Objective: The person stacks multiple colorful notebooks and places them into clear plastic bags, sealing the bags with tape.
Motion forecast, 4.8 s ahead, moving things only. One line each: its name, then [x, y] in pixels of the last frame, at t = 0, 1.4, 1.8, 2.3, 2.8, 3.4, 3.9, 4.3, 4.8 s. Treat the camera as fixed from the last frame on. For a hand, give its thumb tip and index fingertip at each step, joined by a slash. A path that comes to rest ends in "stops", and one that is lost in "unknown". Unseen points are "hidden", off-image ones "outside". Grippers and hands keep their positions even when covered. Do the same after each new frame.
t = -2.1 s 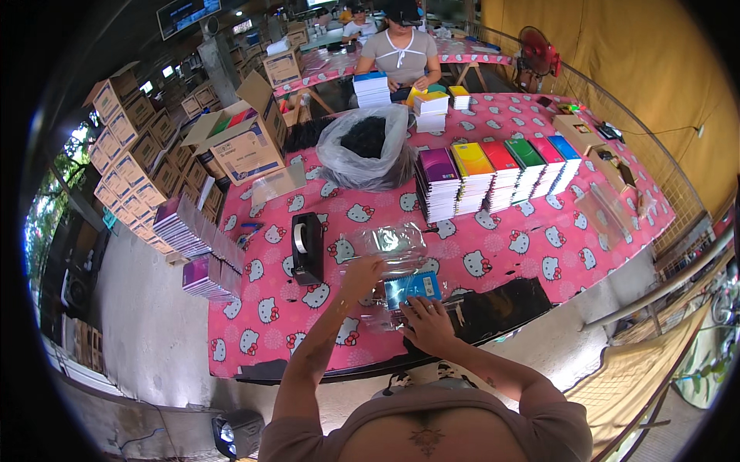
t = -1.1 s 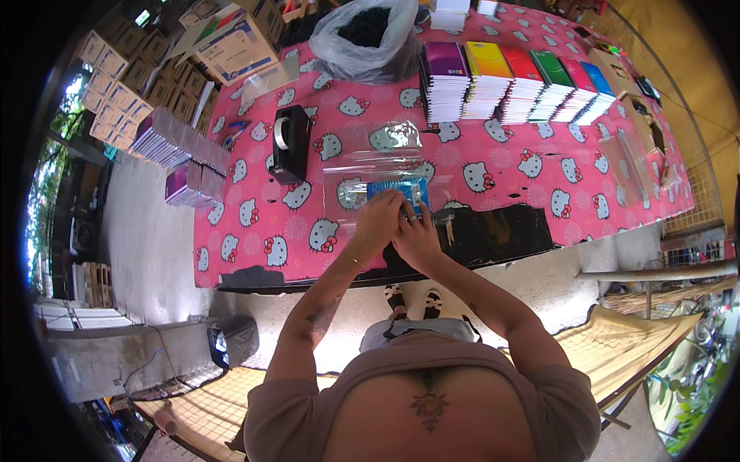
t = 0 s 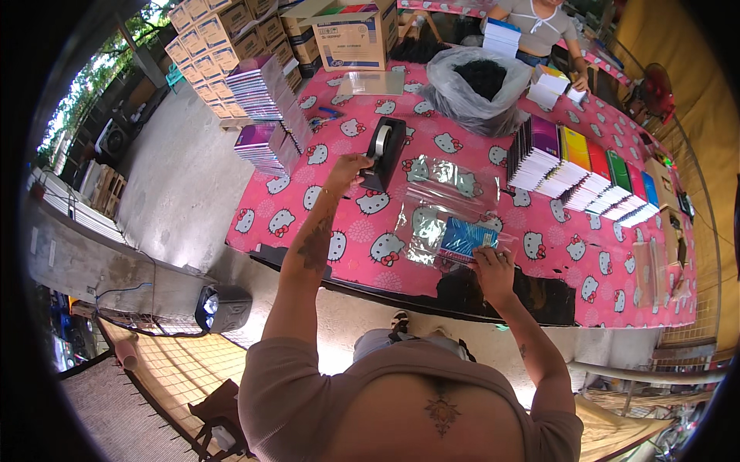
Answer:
left hand: [370, 160]/[370, 161] [475, 260]/[481, 248] [410, 219]/[412, 202] [370, 163]/[371, 162] [421, 220]/[431, 213] [465, 223]/[470, 221] [463, 216]/[453, 191] [461, 237]/[463, 214] [465, 239]/[462, 224]
right hand: [473, 266]/[476, 252] [484, 210]/[475, 209] [494, 243]/[491, 226] [479, 241]/[482, 227] [461, 247]/[466, 227] [481, 266]/[482, 236] [484, 224]/[480, 208] [480, 238]/[478, 213] [473, 242]/[474, 222]

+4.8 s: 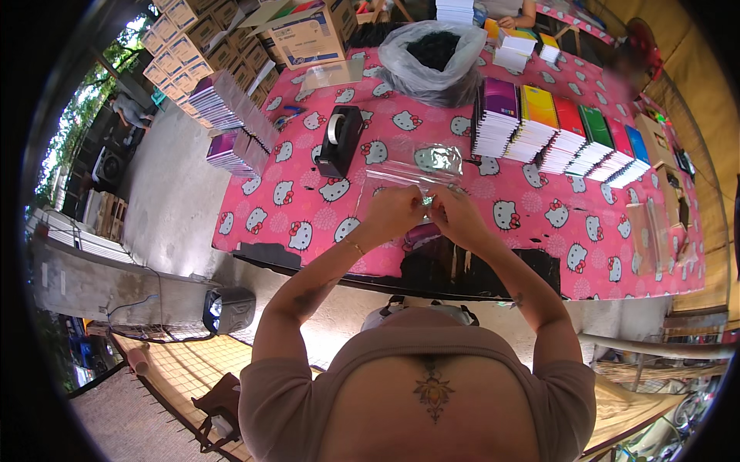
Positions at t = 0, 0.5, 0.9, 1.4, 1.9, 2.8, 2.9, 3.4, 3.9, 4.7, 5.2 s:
clear plastic wrapper: [424, 216] [418, 215] [420, 214] [429, 217] [436, 219] [433, 219] [429, 218] [421, 222] [412, 226] [430, 223] [430, 221]
left hand: [424, 215]/[419, 199] [318, 159]/[314, 159] [312, 171]/[313, 173] [421, 189]/[418, 181] [443, 226]/[439, 186] [352, 165]/[351, 160] [324, 155]/[319, 152] [317, 165]/[314, 162] [407, 206]/[414, 196] [444, 201]/[441, 156] [414, 223]/[426, 198]
right hand: [432, 217]/[429, 196] [430, 206]/[438, 190] [430, 206]/[439, 192] [438, 208]/[451, 192] [461, 230]/[456, 223] [448, 206]/[450, 192] [442, 199]/[444, 182] [424, 188]/[410, 175] [401, 230]/[410, 208] [438, 229]/[439, 204] [436, 222]/[435, 204]

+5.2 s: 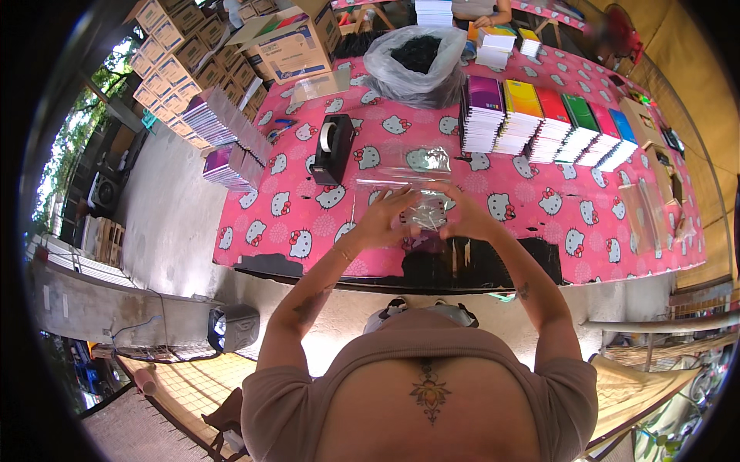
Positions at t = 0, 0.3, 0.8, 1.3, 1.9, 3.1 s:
stack of colorful spiral notebooks: [425, 223] [426, 228] [427, 222] [430, 223] [427, 223] [223, 153]
clear plastic wrapper: [427, 217] [426, 223] [427, 217] [429, 217] [428, 219] [223, 153]
left hand: [411, 221]/[421, 196] [418, 228]/[424, 212] [419, 203]/[416, 191] [325, 164]/[327, 166] [432, 200]/[426, 189] [203, 153]/[220, 149]
right hand: [433, 217]/[430, 200] [437, 228]/[434, 208] [434, 212]/[442, 198] [440, 211]/[447, 201] [437, 210]/[447, 198] [474, 240]/[479, 230]

